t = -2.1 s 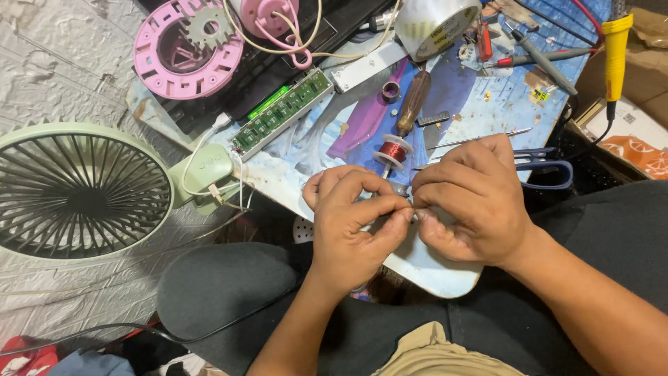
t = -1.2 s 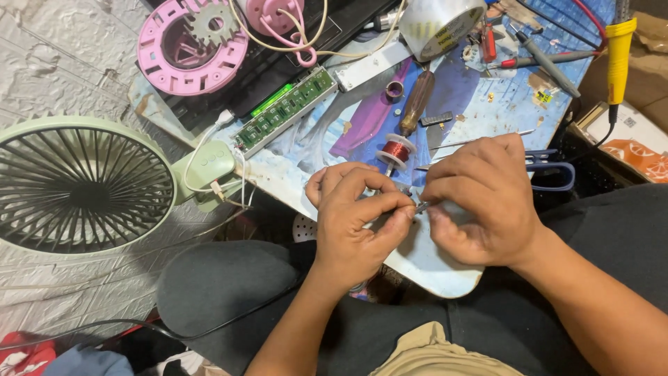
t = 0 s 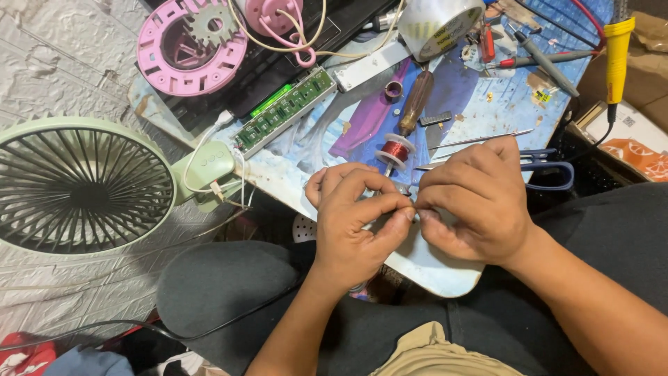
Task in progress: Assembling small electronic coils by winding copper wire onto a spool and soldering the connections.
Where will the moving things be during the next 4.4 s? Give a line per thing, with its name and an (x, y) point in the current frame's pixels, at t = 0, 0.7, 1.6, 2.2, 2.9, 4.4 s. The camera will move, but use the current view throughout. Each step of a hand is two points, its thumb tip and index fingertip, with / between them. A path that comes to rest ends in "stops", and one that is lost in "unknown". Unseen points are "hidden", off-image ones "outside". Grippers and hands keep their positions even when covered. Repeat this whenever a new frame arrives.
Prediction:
small copper wire coil: (414, 214) (416, 214) (417, 208) (419, 210) (405, 206) (400, 204)
left hand: (409, 207)/(411, 208) (411, 207)/(411, 209) (411, 206)/(413, 207) (414, 208)/(414, 209) (395, 206)/(401, 208) (390, 209)/(396, 212)
right hand: (419, 207)/(422, 202) (422, 204)/(422, 201) (428, 200)/(427, 201) (423, 199)/(427, 206) (438, 205)/(436, 198) (445, 192)/(426, 167)

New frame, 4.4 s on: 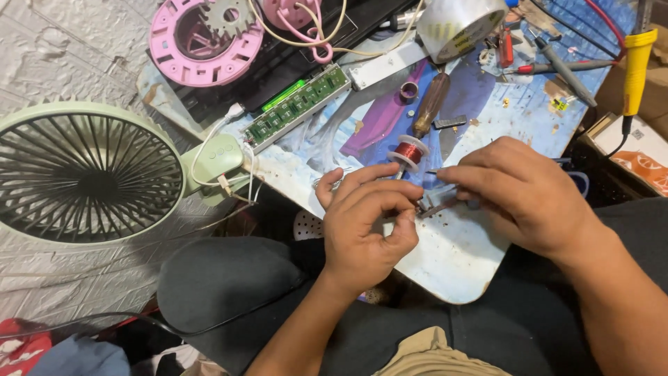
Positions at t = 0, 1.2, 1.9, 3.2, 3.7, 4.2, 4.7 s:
right hand: (460, 196)/(442, 170) (440, 207)/(428, 188) (453, 197)/(429, 191) (442, 208)/(428, 195) (445, 209)/(427, 196) (446, 207)/(426, 196) (443, 212)/(426, 195)

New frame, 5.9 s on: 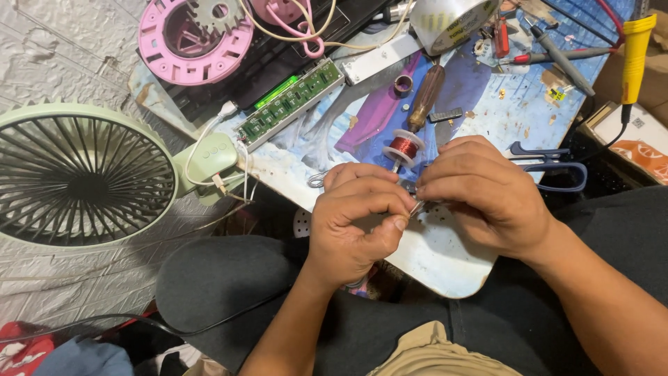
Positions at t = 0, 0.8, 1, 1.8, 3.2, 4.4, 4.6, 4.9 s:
small copper wire coil: (408, 215) (407, 211) (407, 210) (410, 210) (413, 207) (420, 208) (419, 205) (407, 202)
left hand: (403, 218)/(403, 225) (400, 211)/(402, 217) (402, 208)/(403, 213) (407, 206)/(407, 214) (407, 205)/(411, 207) (416, 207)/(414, 211) (412, 206)/(414, 212) (399, 200)/(404, 206)
right hand: (442, 198)/(422, 194) (434, 205)/(420, 189) (434, 208)/(419, 192) (433, 205)/(423, 196) (425, 212)/(420, 198) (427, 206)/(428, 202) (436, 208)/(433, 208) (461, 198)/(443, 189)

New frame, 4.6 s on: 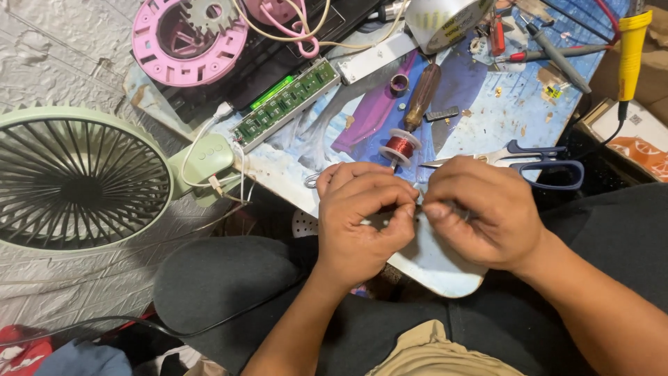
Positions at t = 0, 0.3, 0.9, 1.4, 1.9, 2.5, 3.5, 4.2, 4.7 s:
small copper wire coil: (415, 204) (403, 201) (401, 205) (406, 208) (404, 206) (406, 206) (407, 204) (424, 202) (424, 203)
left hand: (408, 205)/(411, 211) (395, 199)/(401, 205) (392, 205)/(398, 208) (396, 208)/(402, 211) (396, 207)/(400, 211) (397, 208)/(402, 213) (403, 202)/(404, 206) (419, 202)/(422, 199) (420, 202)/(421, 203)
right hand: (432, 207)/(429, 207) (457, 197)/(439, 187) (434, 199)/(417, 188) (438, 206)/(422, 193) (436, 203)/(421, 192) (439, 209)/(422, 194) (457, 211)/(431, 181) (432, 203)/(431, 198) (447, 191)/(437, 206)

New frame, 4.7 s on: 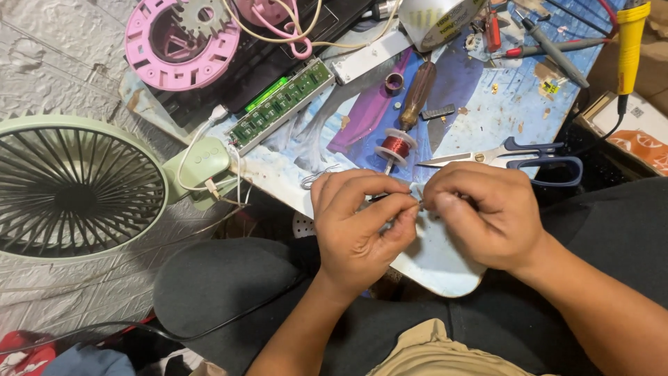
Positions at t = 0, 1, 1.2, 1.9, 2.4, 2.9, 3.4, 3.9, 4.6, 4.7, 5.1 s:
small copper wire coil: (417, 205) (416, 206) (416, 206) (414, 207) (417, 208) (410, 208) (412, 207) (408, 202) (404, 199) stops
left hand: (413, 204)/(415, 205) (409, 205)/(413, 210) (409, 204)/(410, 209) (406, 207)/(408, 211) (412, 208)/(410, 212) (402, 206)/(403, 211) (404, 208)/(407, 213) (403, 202)/(404, 196) (397, 199)/(400, 188) (395, 196)/(399, 187) (390, 196)/(394, 193)
right hand: (440, 193)/(431, 207) (445, 203)/(432, 202) (424, 208)/(421, 195) (433, 205)/(426, 196) (429, 204)/(425, 208) (425, 206)/(423, 199) (432, 203)/(426, 212) (412, 214)/(422, 182) (420, 208)/(431, 175) (421, 205)/(433, 173) (422, 202)/(430, 176)

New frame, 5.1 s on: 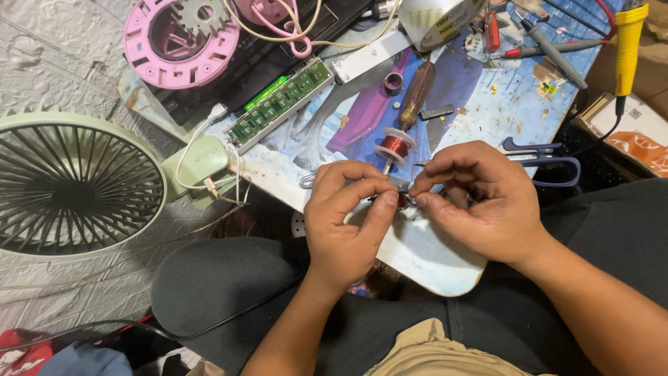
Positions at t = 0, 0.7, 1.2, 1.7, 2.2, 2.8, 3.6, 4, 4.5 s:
left hand: (390, 191)/(395, 189) (389, 193)/(393, 193) (390, 191)/(395, 189) (396, 195)/(402, 194) (403, 200)/(407, 202) (404, 204)/(409, 202) (405, 204)/(409, 203) (404, 203)/(411, 201) (404, 196)/(409, 194)
right hand: (422, 198)/(430, 172) (423, 198)/(429, 175) (420, 200)/(427, 174) (411, 206)/(414, 191) (418, 198)/(415, 195) (429, 192)/(425, 186) (420, 200)/(420, 200) (462, 187)/(461, 153) (486, 137)/(472, 107)

